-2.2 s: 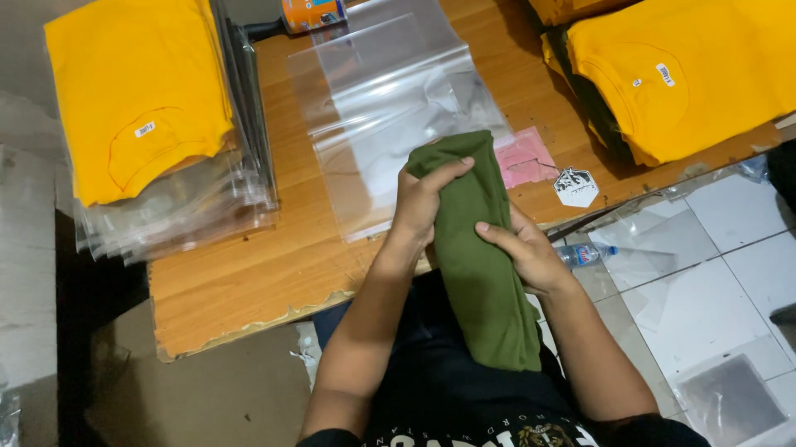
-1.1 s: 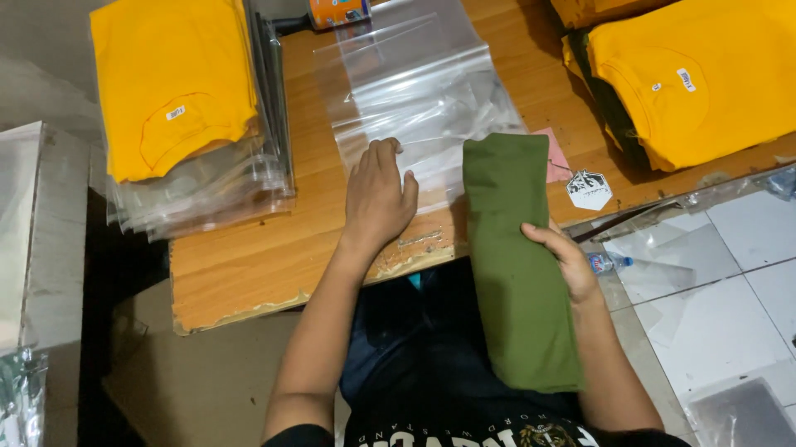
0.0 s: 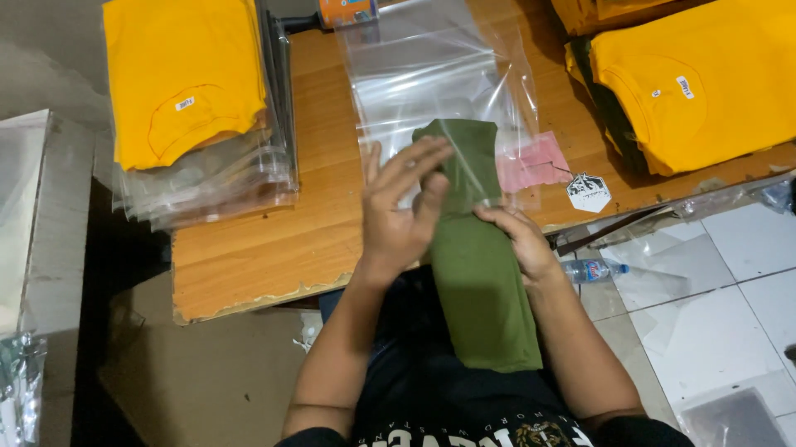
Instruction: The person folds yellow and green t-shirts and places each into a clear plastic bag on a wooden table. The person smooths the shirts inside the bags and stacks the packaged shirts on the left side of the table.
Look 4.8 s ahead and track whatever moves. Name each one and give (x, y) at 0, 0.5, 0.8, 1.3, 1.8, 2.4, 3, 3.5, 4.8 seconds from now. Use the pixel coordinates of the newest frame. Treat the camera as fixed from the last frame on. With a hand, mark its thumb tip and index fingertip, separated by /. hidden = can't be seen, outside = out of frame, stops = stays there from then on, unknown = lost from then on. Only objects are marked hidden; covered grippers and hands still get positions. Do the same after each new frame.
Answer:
green folded t-shirt: (478, 245) (463, 224) (448, 209) (480, 179) (484, 158) (481, 178) (478, 185) (490, 187) (466, 90)
clear plastic bag: (442, 106) (449, 119) (444, 132) (490, 154) (499, 168) (502, 168) (492, 181) (482, 184) (474, 99)
left hand: (447, 185)/(445, 148) (441, 169)/(406, 136) (454, 167)/(400, 136) (472, 244)/(457, 192) (471, 244)/(440, 191) (416, 152)/(418, 156) (398, 167)/(401, 167) (398, 196)/(399, 206) (360, 57)/(357, 68)
right hand: (478, 209)/(473, 198) (484, 203)/(475, 191) (469, 190)/(475, 161) (494, 173)/(487, 153) (533, 146)/(525, 129) (480, 162)/(471, 133) (452, 236)/(446, 194) (449, 176)/(450, 141) (417, 125)/(386, 104)

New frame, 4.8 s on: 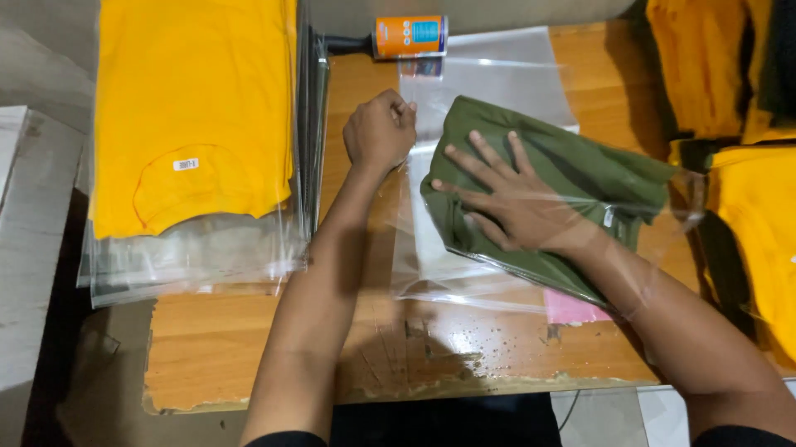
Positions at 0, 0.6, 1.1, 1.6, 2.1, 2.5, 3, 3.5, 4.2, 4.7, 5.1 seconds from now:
green folded t-shirt: (541, 192) (522, 192) (511, 193) (506, 195) (518, 201) (518, 213) (521, 201) (524, 197) (529, 196) stops
clear plastic bag: (541, 189) (529, 194) (519, 194) (516, 196) (520, 197) (516, 202) (515, 196) (512, 191) stops
left hand: (411, 107)/(404, 117) (410, 103)/(402, 118) (413, 101)/(406, 114) (411, 101)/(404, 115) (401, 100)/(398, 112) (399, 100)/(398, 112) (398, 101)/(397, 112) (398, 97)/(395, 111) stops
right hand: (469, 217)/(435, 185) (453, 249)/(447, 232) (438, 244)/(403, 229) (441, 247)/(402, 241) (456, 220)/(482, 149) (458, 227)/(506, 155) (486, 232)/(549, 168) (499, 231)/(548, 142) (535, 230)/(599, 160) (556, 287)/(592, 166) (556, 294)/(596, 169)

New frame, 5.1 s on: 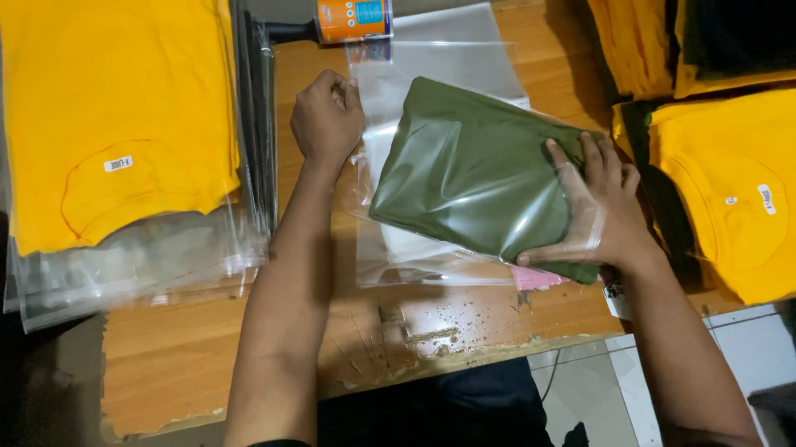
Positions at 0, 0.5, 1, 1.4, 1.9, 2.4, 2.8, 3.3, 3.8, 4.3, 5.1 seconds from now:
green folded t-shirt: (491, 176) (488, 183) (500, 201) (503, 205) (499, 268) (483, 260) (484, 280) (590, 319) (594, 330) (603, 177) (519, 129)
clear plastic bag: (475, 168) (471, 177) (478, 196) (487, 200) (497, 246) (481, 238) (482, 260) (587, 332) (595, 324) (601, 185) (521, 137)
left hand: (350, 83)/(348, 98) (346, 82)/(336, 75) (399, 191)/(374, 166) (444, 264)/(414, 215) (375, 274)/(382, 245) (400, 314)/(418, 315) (393, 284)/(389, 278) (238, 272)/(244, 241) (435, 263)/(426, 219) (423, 48)/(381, 99) unknown
right hand: (523, 266)/(548, 140) (559, 285)/(598, 239) (549, 289)/(588, 243) (559, 267)/(561, 259) (520, 373)/(516, 349) (572, 315)/(562, 309) (600, 313)/(593, 306) outside outside outside outside

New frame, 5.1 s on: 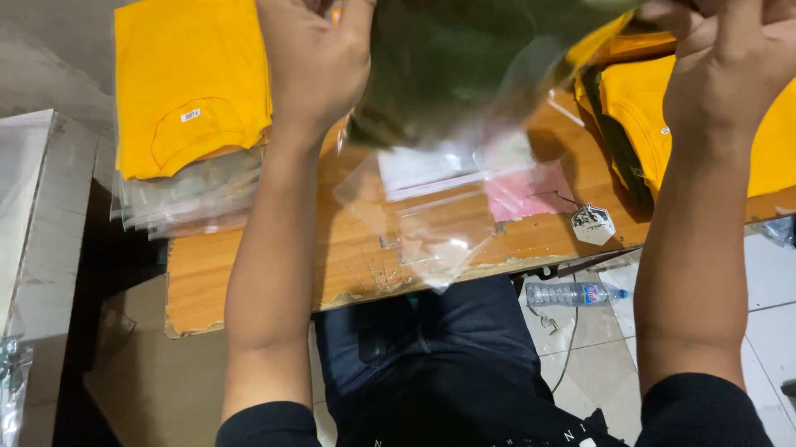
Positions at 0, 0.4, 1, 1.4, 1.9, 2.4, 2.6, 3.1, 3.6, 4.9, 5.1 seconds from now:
green folded t-shirt: (473, 62) (450, 153) (458, 161) (455, 155) (434, 152) (437, 155) (434, 153) (427, 155) (312, 103) (195, 65) (189, 83)
clear plastic bag: (475, 68) (464, 169) (470, 173) (467, 168) (446, 168) (447, 172) (444, 171) (442, 172) (328, 132) (188, 86) (185, 100)
right hand: outside (596, 177)/(599, 165) (550, 235)/(555, 223) (551, 231)/(555, 220) (550, 231)/(552, 222) (577, 199)/(595, 187) (562, 167)/(570, 155) (477, 147)/(482, 141) (384, 74)/(382, 42) (463, 111)/(482, 79) (468, 106)/(489, 71)

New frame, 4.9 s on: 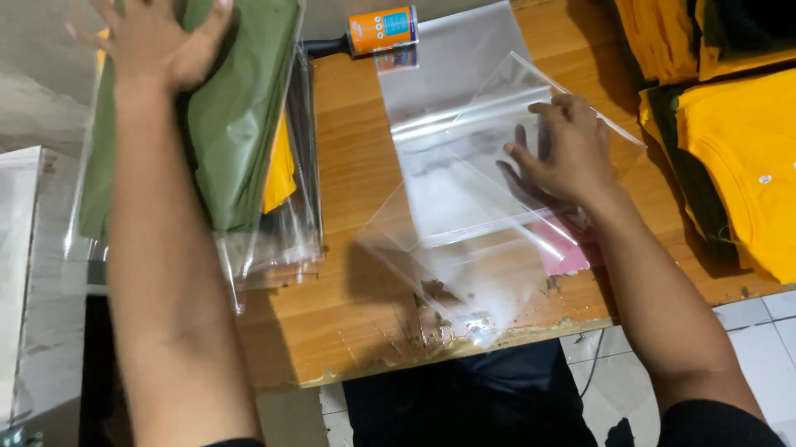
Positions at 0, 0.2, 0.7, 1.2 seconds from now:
green folded t-shirt: (199, 112) (194, 130) (193, 117) (193, 112)
second clear plastic bag: (500, 199) (500, 199) (487, 208) (477, 166)
left hand: (230, 1)/outside (226, 16)/(179, 2) (234, 16)/(160, 0) (234, 14)/outside
right hand: (510, 146)/(531, 107) (515, 141)/(540, 97) (562, 117)/(575, 108) (553, 53)/(559, 39)

